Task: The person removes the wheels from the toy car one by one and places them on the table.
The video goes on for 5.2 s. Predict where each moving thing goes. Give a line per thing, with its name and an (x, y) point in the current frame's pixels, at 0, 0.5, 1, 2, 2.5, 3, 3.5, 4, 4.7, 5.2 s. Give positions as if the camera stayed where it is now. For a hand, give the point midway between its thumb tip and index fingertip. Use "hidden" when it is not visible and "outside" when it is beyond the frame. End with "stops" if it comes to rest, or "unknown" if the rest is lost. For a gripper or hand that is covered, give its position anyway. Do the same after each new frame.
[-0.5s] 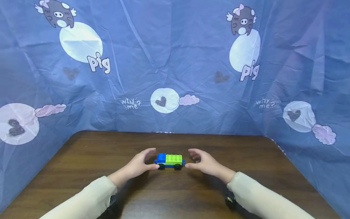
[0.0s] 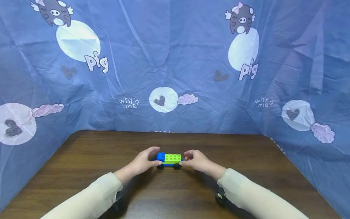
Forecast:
green and blue toy car: (169, 159) (169, 159) (169, 159) (169, 151) (169, 152) (167, 152) (166, 155) (165, 157) (167, 159) (166, 159)
black toy wheel: (177, 166) (176, 166) (177, 165) (180, 153) (179, 149) (175, 147) (174, 149) (174, 150) (176, 153) (175, 153)
left hand: (160, 153) (164, 155) (165, 156) (170, 148) (171, 149) (169, 149) (168, 150) (168, 153) stops
right hand: (180, 156) (178, 158) (178, 159) (179, 146) (178, 141) (177, 147) (171, 152) (169, 154) (171, 157) (171, 157)

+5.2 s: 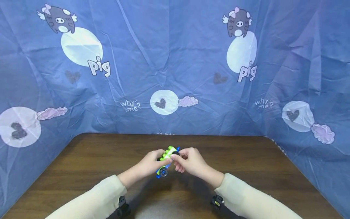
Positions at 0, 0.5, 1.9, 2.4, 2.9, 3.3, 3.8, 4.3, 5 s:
green and blue toy car: (167, 161) (165, 160) (159, 162) (157, 163) (158, 163) (158, 162) (159, 163) (160, 165) (161, 166)
black toy wheel: (175, 155) (174, 153) (173, 147) (175, 145) (176, 143) (177, 145) (177, 148) (178, 152) (177, 152)
black toy wheel: (163, 172) (163, 170) (156, 173) (154, 174) (155, 174) (155, 174) (156, 174) (158, 176) (159, 177)
left hand: (169, 156) (168, 156) (161, 157) (160, 158) (161, 158) (161, 157) (162, 158) stops
right hand: (171, 158) (171, 157) (171, 145) (174, 142) (175, 141) (176, 142) (177, 145) (178, 149) (180, 147)

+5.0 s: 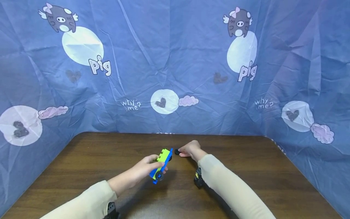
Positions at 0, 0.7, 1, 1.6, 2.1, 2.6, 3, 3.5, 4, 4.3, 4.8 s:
green and blue toy car: (161, 165) (163, 164) (164, 163) (162, 161) (160, 154) (162, 154) (165, 154) (166, 154) stops
black toy wheel: (159, 176) (162, 175) (163, 174) (161, 172) (159, 164) (160, 165) (163, 165) (164, 164) stops
left hand: (163, 160) (164, 158) (165, 158) (163, 157) (161, 150) (162, 151) (165, 151) (166, 151) (166, 151) stops
right hand: (180, 147) (181, 147) (182, 149) (182, 153) (176, 157) (166, 162) (162, 166) stops

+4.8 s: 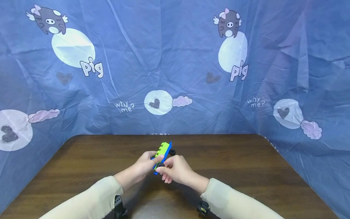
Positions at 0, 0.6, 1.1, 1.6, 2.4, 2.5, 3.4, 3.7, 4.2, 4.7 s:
green and blue toy car: (162, 156) (161, 157) (160, 155) (159, 155) (159, 162) stops
black toy wheel: (160, 166) (160, 167) (159, 163) (159, 161) (161, 153) (162, 151) (174, 141) (177, 140) (181, 141) (181, 149)
right hand: (158, 169) (158, 169) (158, 161) (159, 159) (162, 151) (163, 148) (174, 138) (178, 138) (181, 139) (181, 146)

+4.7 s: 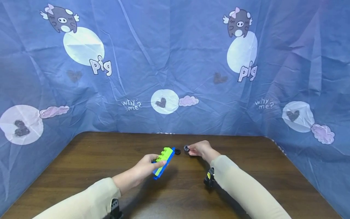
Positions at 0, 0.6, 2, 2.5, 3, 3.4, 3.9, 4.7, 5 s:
green and blue toy car: (164, 162) (164, 162) (168, 161) (169, 160) (169, 158) (171, 156) (170, 156) stops
left hand: (164, 158) (164, 158) (168, 159) (169, 158) (169, 155) (164, 152) (164, 151) (161, 146) (159, 145)
right hand: (186, 146) (187, 148) (184, 144) (177, 149) (177, 152) (179, 150) (179, 152) (177, 154) (174, 155)

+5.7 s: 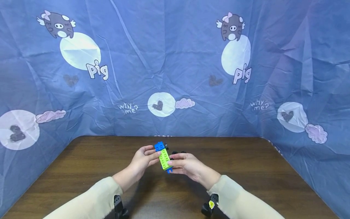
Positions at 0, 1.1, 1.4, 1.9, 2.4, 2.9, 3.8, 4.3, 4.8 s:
black toy wheel: (166, 147) (169, 148) (168, 150) (170, 153) (173, 156) (174, 157) (174, 152) (173, 151) (174, 148)
left hand: (156, 148) (160, 151) (160, 153) (163, 154) (165, 157) (166, 157) (168, 154) (167, 153) (165, 151)
right hand: (168, 157) (165, 157) (164, 158) (164, 158) (166, 161) (168, 161) (168, 155) (169, 154) (170, 150)

